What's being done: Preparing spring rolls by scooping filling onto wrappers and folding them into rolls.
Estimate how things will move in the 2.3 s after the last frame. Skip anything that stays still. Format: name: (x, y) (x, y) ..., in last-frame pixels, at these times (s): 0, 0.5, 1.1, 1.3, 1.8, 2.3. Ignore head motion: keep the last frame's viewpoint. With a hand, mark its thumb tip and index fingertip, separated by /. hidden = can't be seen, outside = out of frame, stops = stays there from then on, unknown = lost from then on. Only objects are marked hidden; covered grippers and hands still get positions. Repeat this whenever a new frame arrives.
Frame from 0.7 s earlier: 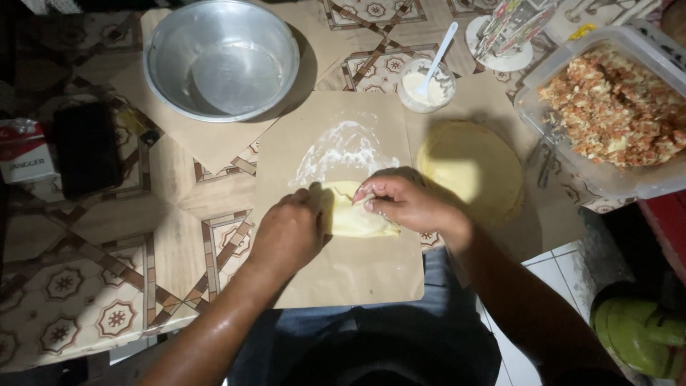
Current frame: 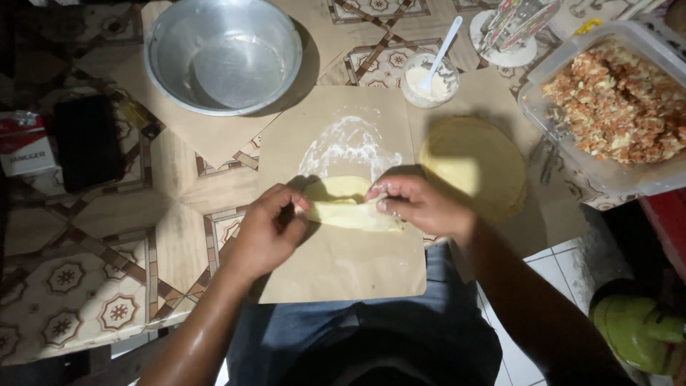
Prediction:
thin yellow spring roll wrapper: (346, 208) (342, 217) (348, 229) (348, 230) (352, 232) (355, 232)
left hand: (304, 217)/(306, 206) (296, 239)/(305, 235) (311, 253)/(315, 241) (324, 240)/(337, 222) (328, 253)/(330, 239) (329, 243)/(334, 227)
right hand: (377, 205)/(368, 199) (382, 261)/(369, 256) (380, 283)/(373, 280) (400, 269)/(386, 264) (414, 265)/(408, 258) (411, 269)/(404, 262)

